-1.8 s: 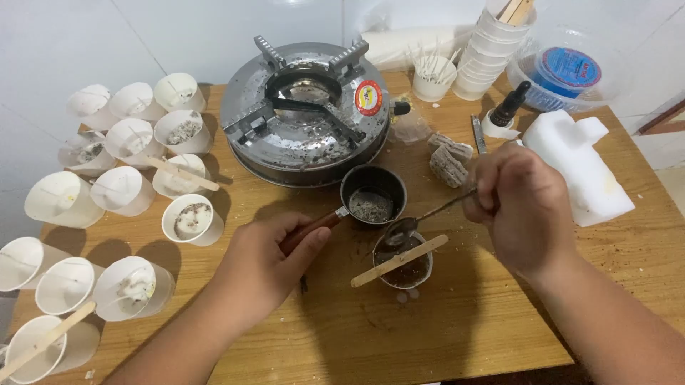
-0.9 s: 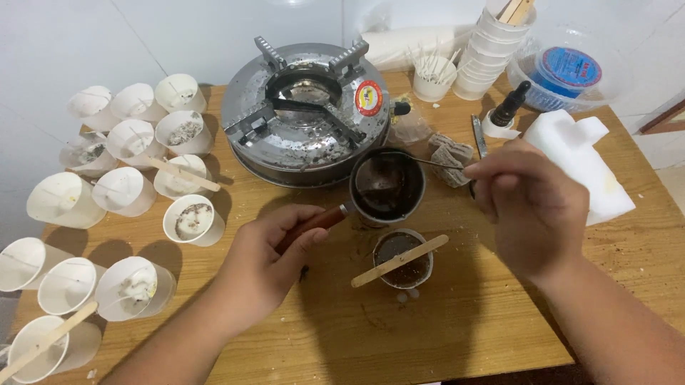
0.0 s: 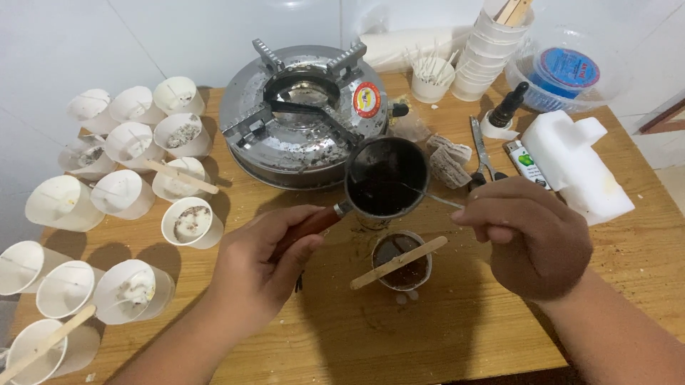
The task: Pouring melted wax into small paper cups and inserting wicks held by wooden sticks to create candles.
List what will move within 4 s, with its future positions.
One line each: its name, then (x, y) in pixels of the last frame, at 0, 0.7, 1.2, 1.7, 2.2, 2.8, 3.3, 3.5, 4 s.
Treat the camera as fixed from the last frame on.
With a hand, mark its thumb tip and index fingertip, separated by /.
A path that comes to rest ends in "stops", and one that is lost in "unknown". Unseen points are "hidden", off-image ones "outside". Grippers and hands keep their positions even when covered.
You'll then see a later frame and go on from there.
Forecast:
small black pot with wooden handle: (382, 181) (388, 187) (388, 189) (385, 183) (371, 180) (375, 179) (374, 182) (370, 182) (367, 182)
metal spoon: (441, 200) (440, 229) (460, 221) (448, 195) (434, 183) (419, 180) (433, 179) (440, 178) (471, 189)
left hand: (314, 236)/(323, 210) (317, 242)/(326, 215) (320, 244)/(330, 218) (331, 249)/(333, 217) (329, 247)/(326, 218) (324, 241)/(327, 214) (321, 239)/(329, 215) stops
right hand: (503, 227)/(462, 220) (512, 276)/(473, 260) (515, 257)/(481, 240) (495, 206)/(468, 206) (476, 152)/(454, 183) (475, 145)/(456, 171) (499, 135)/(479, 167) (512, 131)/(492, 164) (548, 117)/(520, 164)

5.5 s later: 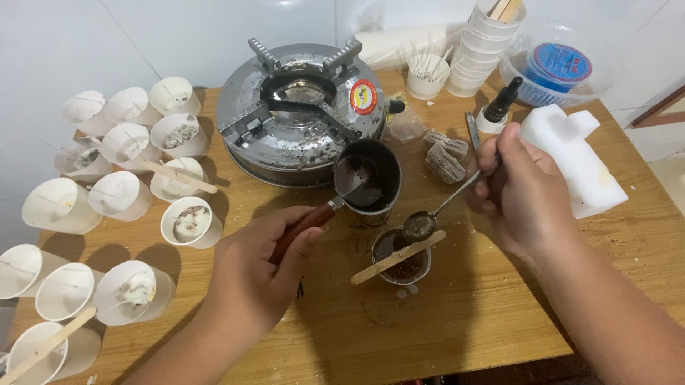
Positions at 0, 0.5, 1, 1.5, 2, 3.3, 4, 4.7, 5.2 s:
small black pot with wooden handle: (364, 179) (363, 179) (363, 180) (364, 181) (364, 181) (372, 180) (383, 184) stops
metal spoon: (454, 195) (444, 196) (437, 199) (430, 210) (431, 215) (443, 163) (435, 188) (447, 185) (437, 192)
left hand: (313, 231)/(321, 211) (312, 232)/(322, 210) (313, 232)/(320, 212) (313, 233)/(323, 210) (314, 234)/(320, 214) (317, 236)/(324, 207) (320, 241)/(331, 214) (327, 242)/(331, 212) (328, 242)/(332, 213)
right hand: (513, 119)/(493, 166) (500, 128)/(476, 169) (489, 138)/(469, 177) (490, 151)/(465, 195) (490, 180)/(461, 210) (516, 125)/(492, 149) (504, 191)/(460, 204) (498, 210)/(478, 201) (442, 205)/(476, 236)

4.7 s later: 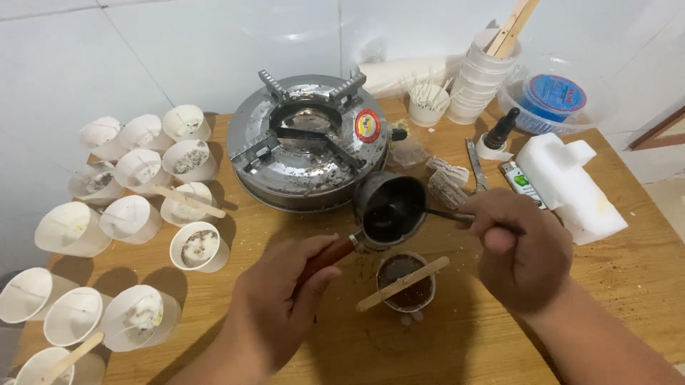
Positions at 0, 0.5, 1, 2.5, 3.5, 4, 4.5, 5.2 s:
metal spoon: (449, 215) (440, 220) (434, 204) (435, 196) (460, 198) (491, 239) (495, 276) (487, 290)
left hand: (333, 270)/(337, 240) (334, 270)/(338, 240) (336, 275)/(333, 239) (322, 258)/(328, 227) (322, 257)/(333, 237) (318, 253)/(327, 233) stops
right hand: (500, 241)/(480, 230) (445, 233)/(478, 263) (453, 199)/(476, 208) (459, 187)/(482, 194) (492, 186)/(516, 197) (525, 230)/(554, 241) (529, 272)/(556, 280) (517, 283)/(538, 298)

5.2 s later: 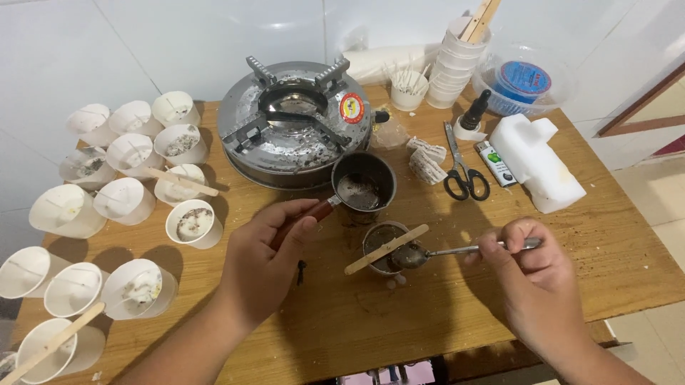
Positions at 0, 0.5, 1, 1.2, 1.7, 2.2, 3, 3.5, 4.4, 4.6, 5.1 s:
small black pot with wooden handle: (360, 184) (360, 185) (361, 186) (361, 187) (360, 187) (358, 186) (358, 183) (362, 176) (364, 169) (360, 165) (350, 158)
metal spoon: (462, 250) (466, 252) (465, 261) (467, 268) (471, 268) (470, 241) (418, 153) (391, 163) (413, 175) (400, 176) (394, 169)
left hand: (309, 220)/(314, 205) (308, 221)/(315, 205) (308, 222)/(317, 205) (309, 223)/(317, 207) (308, 223)/(316, 208) (303, 217)/(314, 208) (305, 219)/(316, 202) (305, 223)/(316, 198) (306, 223)/(316, 197) (303, 222)/(311, 194) (288, 220)/(296, 189)
right hand: (488, 242)/(507, 253) (490, 248)/(512, 258) (488, 261)/(514, 283) (486, 271)/(512, 291) (494, 269)/(523, 298) (497, 233)/(516, 237) (439, 134)/(440, 119) (422, 169)/(400, 175) (434, 186)/(420, 190) (419, 193)/(399, 189) (427, 189)/(410, 191)

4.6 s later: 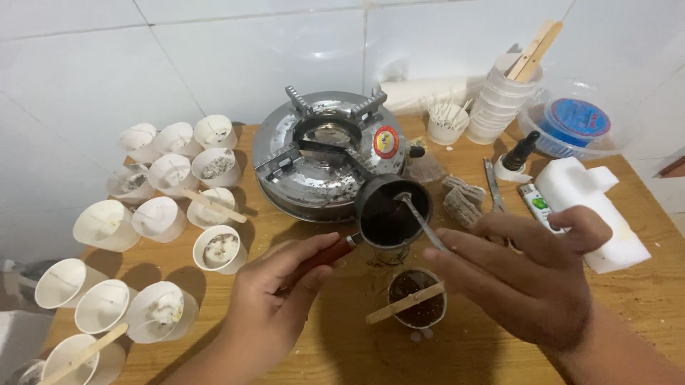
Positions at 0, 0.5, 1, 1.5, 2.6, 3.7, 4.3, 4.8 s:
small black pot with wooden handle: (390, 214) (380, 207) (388, 215) (401, 229) (386, 220) (385, 217) (353, 202) (350, 204)
metal spoon: (432, 235) (427, 226) (431, 233) (439, 235) (438, 212) (427, 212) (450, 221) (446, 236)
left hand: (325, 270)/(336, 241) (310, 268)/(321, 235) (316, 272)/(327, 240) (333, 277)/(344, 245) (348, 266)/(356, 298) (342, 285)/(356, 263) (303, 256)/(312, 241) (298, 252)/(306, 238)
right hand: (453, 258)/(431, 250) (462, 252)/(442, 252) (465, 240)/(448, 238) (473, 245)/(449, 244) (476, 197)/(453, 211) (456, 191)/(436, 201) (481, 188)/(462, 206) (467, 203)/(454, 219)

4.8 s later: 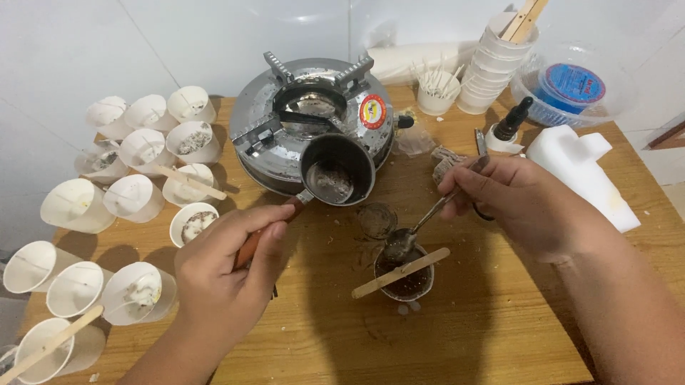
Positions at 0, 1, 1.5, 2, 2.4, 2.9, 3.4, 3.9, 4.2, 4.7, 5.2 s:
small black pot with wooden handle: (334, 172) (334, 175) (335, 176) (337, 177) (342, 174) (349, 169) (376, 181) (386, 182) (385, 182) (384, 181) (378, 173)
metal spoon: (437, 206) (449, 204) (454, 208) (452, 214) (452, 216) (443, 211) (467, 168) (454, 195) (436, 203) (439, 188) (431, 180)
left hand: (279, 224)/(287, 210) (276, 226)/(284, 211) (277, 226)/(286, 211) (280, 226)/(288, 211) (284, 228)/(290, 213) (285, 232)/(291, 199) (305, 238)/(319, 206) (298, 240)/(329, 214) (296, 243)/(327, 215) (321, 250)/(337, 220) (334, 257)/(340, 248)
right hand: (458, 171)/(444, 189) (478, 172)/(464, 192) (493, 177)/(477, 197) (507, 193)/(490, 202) (494, 198)/(472, 208) (473, 179)/(460, 201) (517, 144)/(505, 158) (483, 212)/(460, 212) (461, 212)/(445, 213) (457, 185)/(451, 197) (452, 163)/(434, 173)

